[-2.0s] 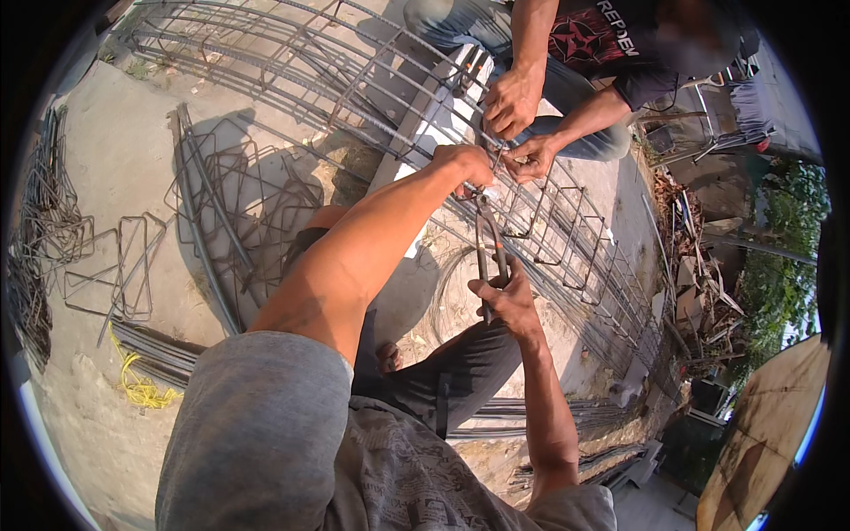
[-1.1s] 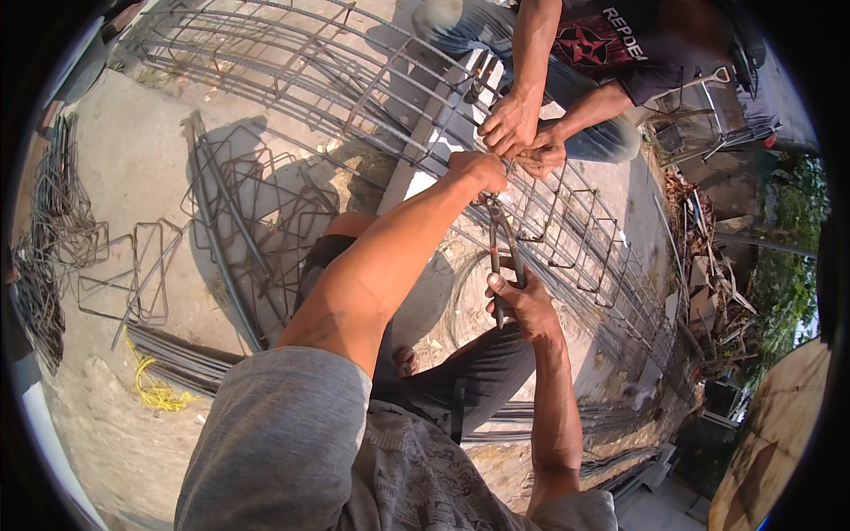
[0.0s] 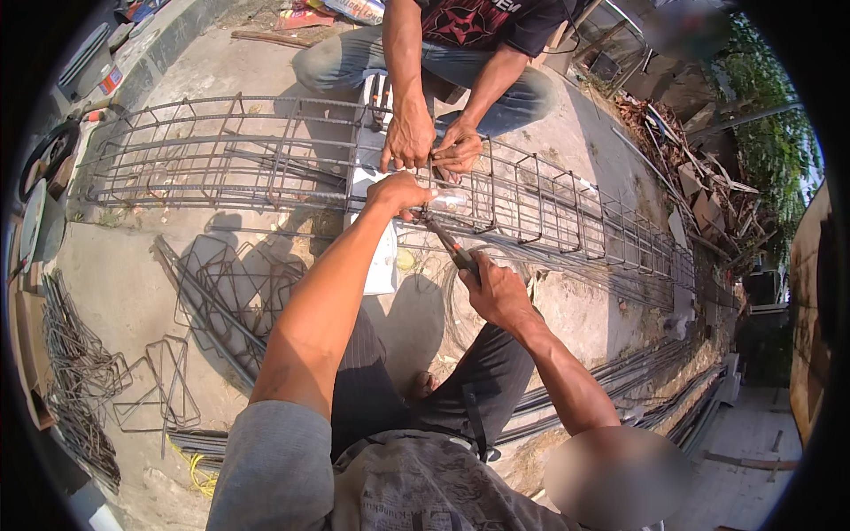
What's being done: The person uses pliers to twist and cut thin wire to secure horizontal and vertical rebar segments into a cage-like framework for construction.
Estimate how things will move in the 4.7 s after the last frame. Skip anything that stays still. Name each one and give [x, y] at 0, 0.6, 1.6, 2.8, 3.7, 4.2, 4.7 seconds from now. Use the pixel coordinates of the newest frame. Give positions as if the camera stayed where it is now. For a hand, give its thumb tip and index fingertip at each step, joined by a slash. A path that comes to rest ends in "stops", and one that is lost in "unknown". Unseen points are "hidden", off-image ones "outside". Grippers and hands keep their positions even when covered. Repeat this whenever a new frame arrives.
long-handled metal pliers: [453, 247] [448, 252] [426, 255] [407, 262] [418, 260] [420, 261] [426, 272]
thin tie wire: hidden hidden hidden hidden hidden [388, 226] [408, 243]
left hand: [435, 195]/[413, 201] [427, 191]/[410, 204] [419, 188]/[399, 202] [414, 181]/[396, 198] [417, 183]/[399, 199] [367, 230]/[365, 225] [407, 252]/[414, 255]
right hand: [460, 279]/[476, 261] [450, 291]/[479, 266] [422, 286]/[436, 285] [402, 289]/[388, 291] [408, 292]/[393, 291] [414, 283]/[405, 282] [422, 294]/[413, 282]

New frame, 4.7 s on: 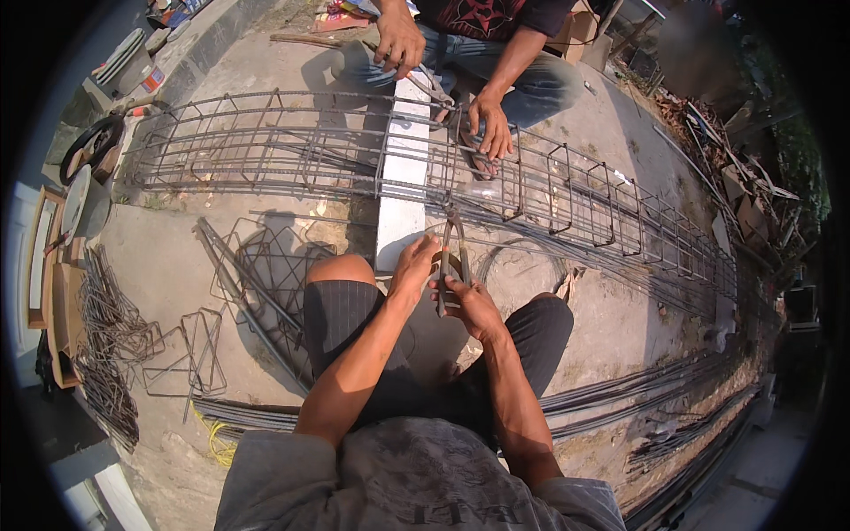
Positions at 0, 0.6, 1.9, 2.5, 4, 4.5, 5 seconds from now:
long-handled metal pliers: [453, 258] [474, 254] [477, 255] [459, 243] [439, 250] [451, 239] [429, 305]
thin tie wire: [437, 230] [466, 217] hidden hidden [420, 233] [444, 253] [458, 263]
left hand: [436, 238]/[443, 242] [468, 219]/[471, 222] [465, 232]/[461, 232] [462, 227]/[458, 222] [414, 250]/[408, 256] [449, 263]/[449, 274] [462, 279]/[461, 283]
right hand: [448, 279]/[440, 267] [474, 274]/[478, 254] [475, 275]/[480, 254] [460, 248]/[447, 255] [428, 270]/[423, 266] [461, 276]/[467, 244] [426, 331]/[430, 304]

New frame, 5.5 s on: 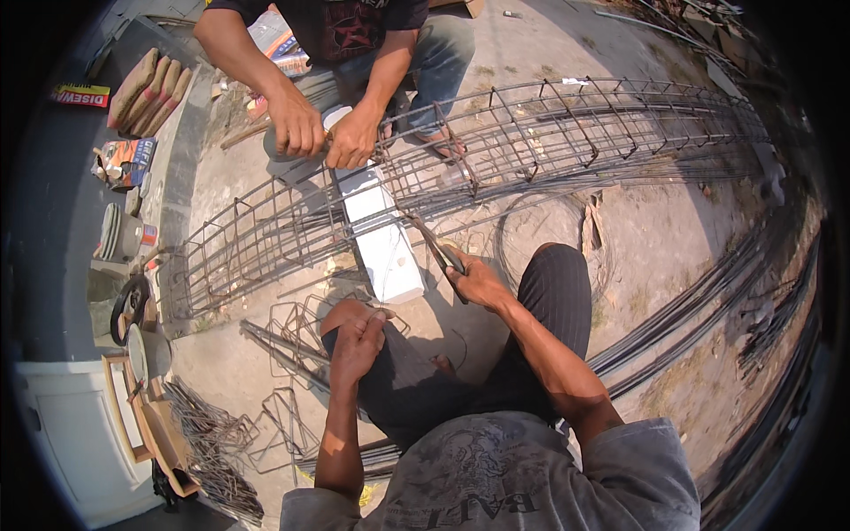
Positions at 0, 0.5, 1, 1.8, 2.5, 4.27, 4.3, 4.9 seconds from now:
long-handled metal pliers: [438, 248] [429, 247] [436, 249] [418, 271] [440, 210] [445, 201] [438, 205] [433, 149]
thin tie wire: [384, 289] [398, 289] [400, 291] [409, 323] [388, 263] [374, 267] stops
left hand: [379, 314]/[390, 318] [392, 328]/[392, 326] [397, 325]/[398, 324] [414, 328]/[413, 328] [384, 258]/[397, 254] [371, 268]/[389, 261] stops
right hand: [450, 271]/[447, 247] [436, 274]/[438, 254] [441, 270]/[439, 251] [432, 283]/[429, 306] [455, 235]/[467, 233] [462, 231]/[471, 222] [455, 235]/[464, 224] [445, 187]/[473, 194]

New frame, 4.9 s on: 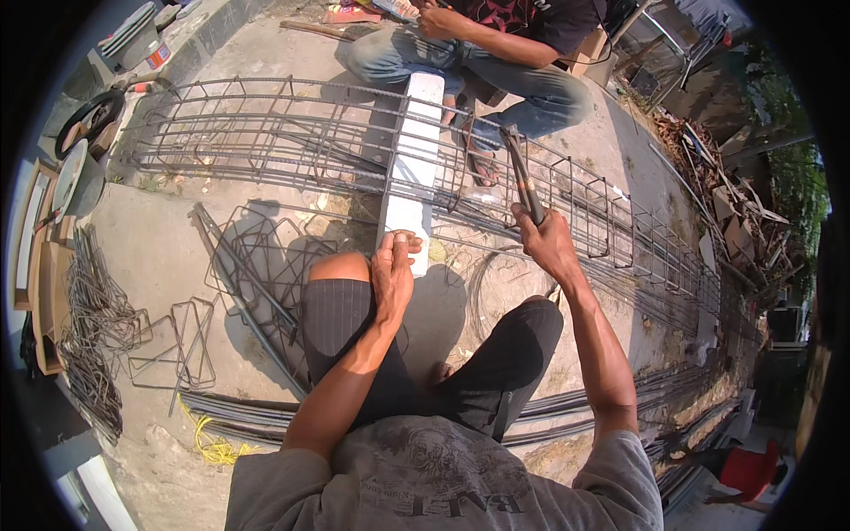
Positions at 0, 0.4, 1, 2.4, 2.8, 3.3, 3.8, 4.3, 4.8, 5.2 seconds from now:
long-handled metal pliers: [523, 178] [493, 203] [421, 245] [432, 249] stops
thin tie wire: [401, 235] [412, 233] [411, 290] hidden hidden hidden [458, 202] [448, 205] stops
left hand: [401, 236]/[415, 238] [414, 236]/[427, 240] [417, 298]/[420, 303] [443, 201]/[440, 200] [446, 201]/[441, 201] [446, 198]/[437, 195] [456, 200]/[451, 201] [451, 200]/[447, 198] stops
right hand: [516, 213]/[526, 232] [491, 239]/[500, 254] [433, 269]/[461, 242] [483, 187]/[487, 194] [462, 190]/[470, 193] [459, 187]/[464, 192] [460, 206]/[459, 212] [451, 207]/[446, 215] [449, 204]/[436, 214] [443, 208]/[446, 217]

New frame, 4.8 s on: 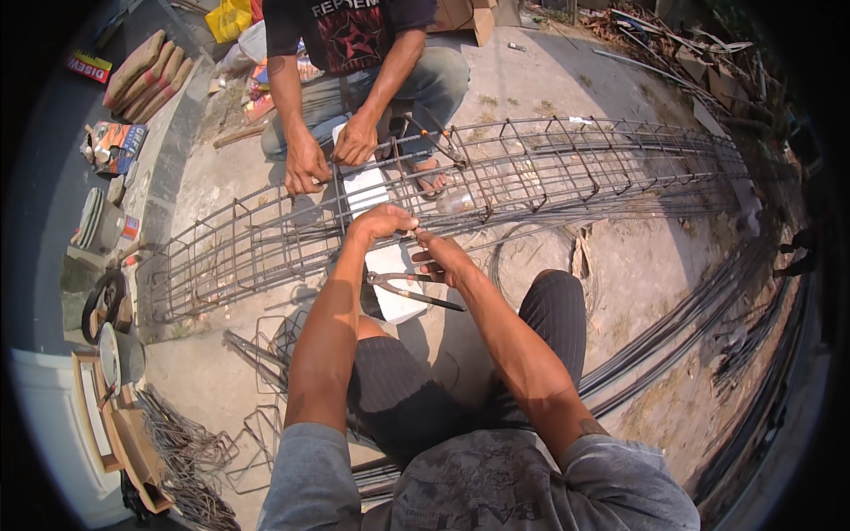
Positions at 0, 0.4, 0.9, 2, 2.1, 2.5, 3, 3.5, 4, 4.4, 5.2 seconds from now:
thin tie wire: [416, 231] [418, 230] [423, 228] [404, 235] [400, 237] [402, 237] [412, 225] [414, 218] [429, 231] [425, 229] [414, 229]
left hand: [418, 226]/[415, 228] [417, 226]/[415, 228] [423, 222]/[416, 231] [421, 221]/[409, 224] [415, 221]/[402, 228] [414, 224]/[397, 233] [416, 228]/[400, 225] [413, 231]/[420, 226] [420, 222]/[417, 220] [424, 226]/[416, 221] [413, 226]/[405, 222]
right hand: [419, 232]/[415, 245] [415, 238]/[426, 243] [429, 237]/[434, 240] [397, 255]/[400, 233] [391, 253]/[395, 237] [391, 243]/[394, 233] [420, 231]/[417, 224] [407, 194]/[416, 211] [432, 234]/[433, 234] [430, 232]/[429, 242] [461, 237]/[472, 231]

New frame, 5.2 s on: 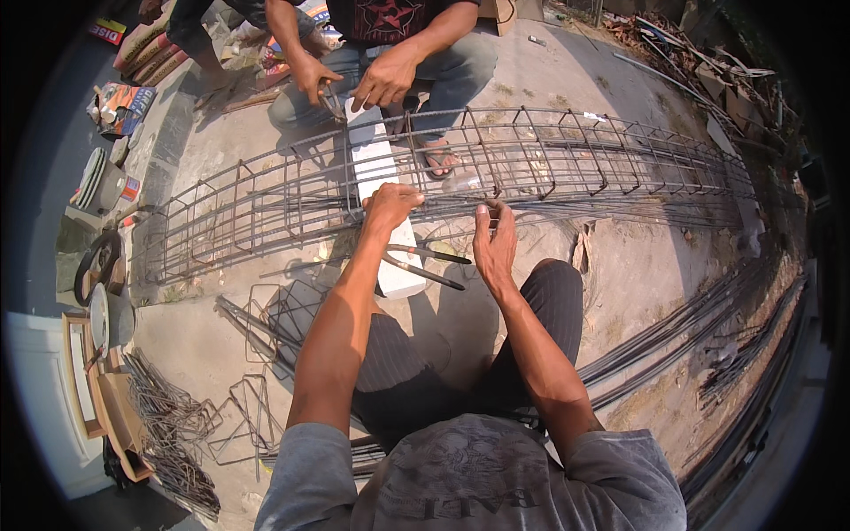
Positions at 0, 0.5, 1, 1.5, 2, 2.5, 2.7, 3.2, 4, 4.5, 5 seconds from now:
long-handled metal pliers: [420, 262] [422, 259] [449, 258] [454, 248] [460, 248] [454, 250] [458, 242] [460, 248] [451, 245] [459, 237] [454, 228]
thin tie wire: [422, 203] [422, 202] [421, 207] [421, 202] [424, 202] [421, 205] [416, 204] [406, 197] hidden hidden hidden
left hand: [422, 199]/[414, 195] [423, 198]/[416, 193] [425, 201]/[415, 195] [421, 198]/[412, 193] [423, 198]/[415, 192] [423, 201]/[416, 198] [418, 199]/[412, 196] [403, 191]/[397, 190] [449, 232]/[456, 247] [480, 226]/[476, 245] [478, 219]/[483, 237]
right hand: [471, 214]/[482, 210] [445, 288]/[448, 277] [451, 295]/[445, 268] [453, 285]/[440, 260] [463, 272]/[457, 253] [449, 284]/[447, 273] [461, 277]/[477, 252] [459, 257]/[455, 274] [452, 274]/[446, 281] [467, 280]/[476, 278] [481, 271]/[499, 250]

